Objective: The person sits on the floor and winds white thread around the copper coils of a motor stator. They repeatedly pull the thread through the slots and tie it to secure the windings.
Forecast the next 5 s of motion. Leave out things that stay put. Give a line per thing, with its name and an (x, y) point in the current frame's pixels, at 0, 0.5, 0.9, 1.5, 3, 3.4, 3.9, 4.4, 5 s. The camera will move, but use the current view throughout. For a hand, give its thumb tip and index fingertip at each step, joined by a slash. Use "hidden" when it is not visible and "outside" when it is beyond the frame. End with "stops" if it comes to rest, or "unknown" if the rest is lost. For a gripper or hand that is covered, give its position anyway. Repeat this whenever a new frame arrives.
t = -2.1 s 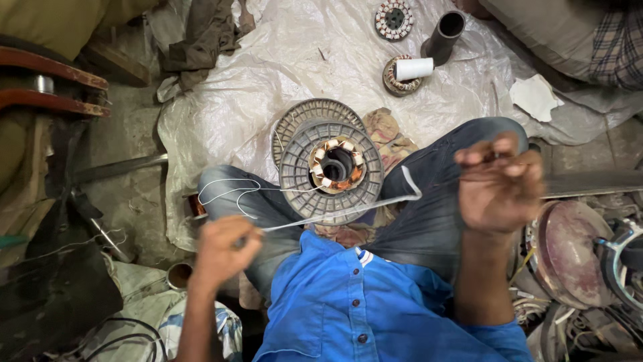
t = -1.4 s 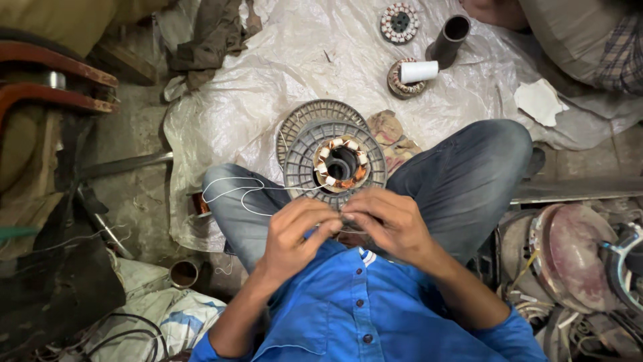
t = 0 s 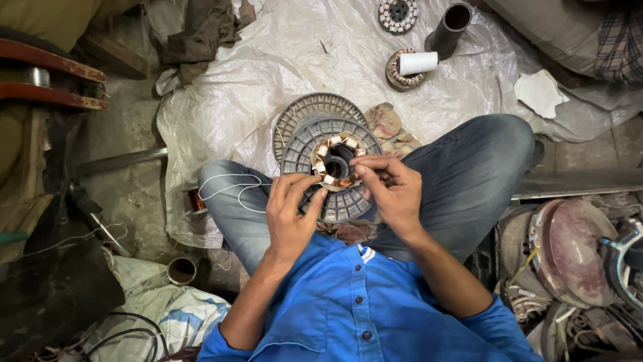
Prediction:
white thread: (251, 184) (251, 185) (251, 186) (249, 187) (338, 188) (337, 186) (337, 188) (365, 183) (395, 165)
left hand: (324, 190)/(316, 178) (328, 195)/(324, 183) (325, 200)/(328, 188) (326, 204)/(325, 196) (331, 218)/(342, 215) (325, 213)/(335, 208) (329, 209)/(338, 204) (329, 206)/(334, 197) (325, 206)/(330, 198)
right hand: (362, 169)/(360, 165) (348, 175)/(345, 166) (358, 175)/(354, 165) (360, 174)/(356, 153) (420, 161)/(452, 128) (435, 171)/(434, 184) (365, 191)/(370, 179) (481, 127)/(504, 102) (573, 95)/(590, 100)

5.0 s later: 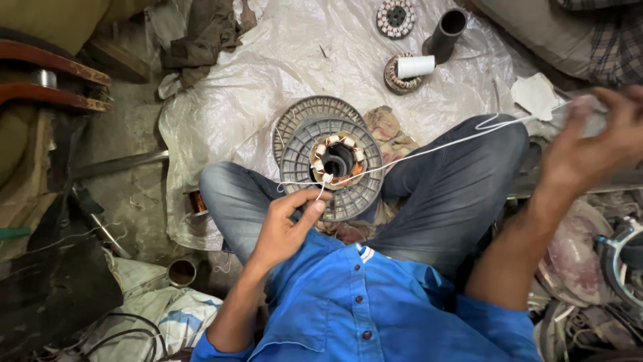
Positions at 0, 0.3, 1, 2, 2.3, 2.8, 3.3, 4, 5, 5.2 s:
white thread: (392, 163) (358, 180) (359, 177) (377, 169) (393, 159) (365, 174) (370, 187) (373, 174) (344, 168) (339, 169)
left hand: (323, 204)/(328, 196) (329, 207)/(335, 199) (327, 207)/(331, 199) (317, 197)/(321, 195) (326, 197)/(326, 199) (312, 186)/(309, 191) (298, 192)/(302, 205) (324, 195)/(331, 191) (331, 180)/(331, 169) (331, 180)/(326, 168)
right hand: (565, 92)/(581, 97) (368, 195)/(375, 176) (368, 195)/(375, 173) (426, 160)/(433, 159) (342, 205)/(342, 187) (369, 186)/(378, 165) (399, 189)/(407, 186) (401, 173)/(408, 163) (342, 194)/(346, 189) (339, 205)/(343, 197)

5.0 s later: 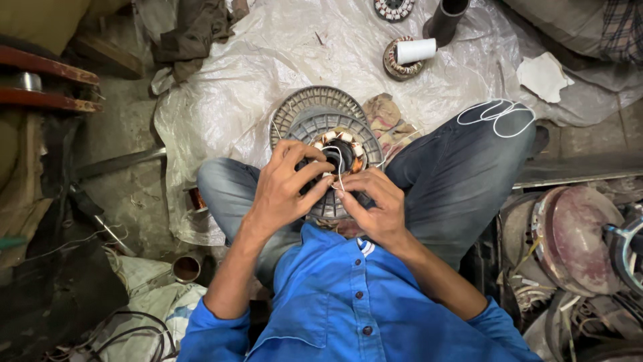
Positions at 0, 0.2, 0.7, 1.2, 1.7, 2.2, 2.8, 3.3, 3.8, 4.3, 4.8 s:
white thread: (341, 166) (336, 167) (337, 162) (334, 161) (331, 158) (344, 180) (390, 164) (360, 174) (362, 217) (334, 196) (333, 197)
left hand: (328, 179)/(327, 168) (328, 178)/(323, 167) (331, 186)/(327, 167) (330, 183)/(327, 169) (328, 185)/(330, 174) (329, 184)/(331, 169) (328, 184)/(333, 169) (333, 185)/(333, 168) (330, 204)/(331, 179) (329, 191)/(330, 169) (324, 187)/(329, 167)
right hand: (340, 193)/(343, 188) (337, 203)/(341, 196) (344, 174)/(348, 170) (341, 170)/(345, 166) (342, 166)/(347, 158) (359, 160)/(365, 142) (463, 144)/(461, 150) (367, 190)/(377, 164) (372, 227)/(366, 231) (355, 220)/(352, 229) (337, 238)/(339, 245)

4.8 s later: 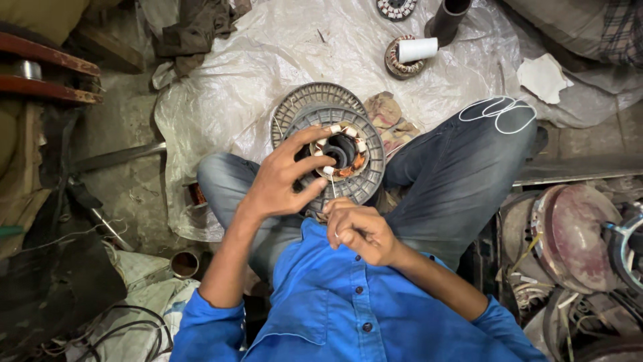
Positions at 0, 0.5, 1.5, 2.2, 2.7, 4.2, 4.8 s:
white thread: (334, 191) (332, 187) (332, 218) (377, 212) (337, 183) (300, 179) (322, 197)
stator with copper coils and white insulation: (339, 151) (339, 149) (333, 158) stops
left hand: (325, 182)/(330, 162) (328, 171)/(329, 160) (322, 186)/(329, 173) (331, 238)/(325, 208) (234, 214)/(241, 213) (165, 182)/(170, 184) (280, 205)/(284, 207)
right hand: (337, 231)/(339, 239) (325, 239)/(330, 239) (336, 266)/(341, 253) (389, 224)/(394, 214) (437, 157)/(445, 157) (397, 179)/(404, 169) (369, 198)/(373, 189)

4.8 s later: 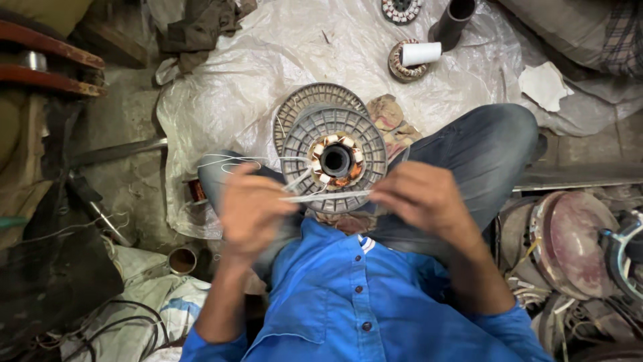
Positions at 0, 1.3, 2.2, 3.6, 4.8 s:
white thread: (327, 196) (325, 193) (262, 174) stops
left hand: (284, 203)/(289, 205) (253, 221)/(254, 225) (350, 210)/(344, 188) (340, 202)/(335, 162) (338, 218)/(339, 209)
right hand: (373, 198)/(378, 190) (453, 134)/(461, 122) (361, 204)/(360, 193) (375, 165)/(371, 160) (354, 183)/(355, 164)

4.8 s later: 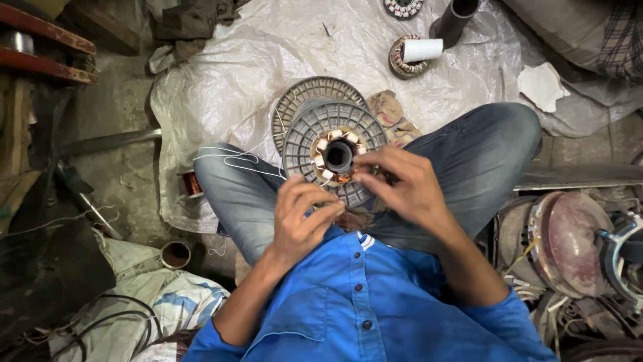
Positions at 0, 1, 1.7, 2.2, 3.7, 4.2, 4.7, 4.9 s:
white thread: (256, 166) (308, 188) (292, 171) (304, 175) (309, 176) (350, 173) (370, 171) (355, 184)
stator with copper coils and white insulation: (339, 157) (340, 152) (337, 134) (335, 133) (341, 151) stops
grey ribbed plastic spool: (336, 156) (336, 151) (331, 132) (329, 133) (336, 152) stops
left hand: (338, 214)/(340, 205) (335, 214)/(338, 190) (319, 197)/(323, 172) (253, 206)/(287, 209) (312, 167)/(275, 145) (238, 171)/(242, 163) (236, 179)/(246, 162) (331, 197)/(315, 167)
right hand: (357, 179)/(358, 160) (353, 195)/(343, 181) (346, 188)/(340, 176) (400, 178)/(401, 176) (376, 135)/(384, 107) (454, 184)/(456, 176) (383, 188)/(396, 162) (361, 193)/(363, 182)

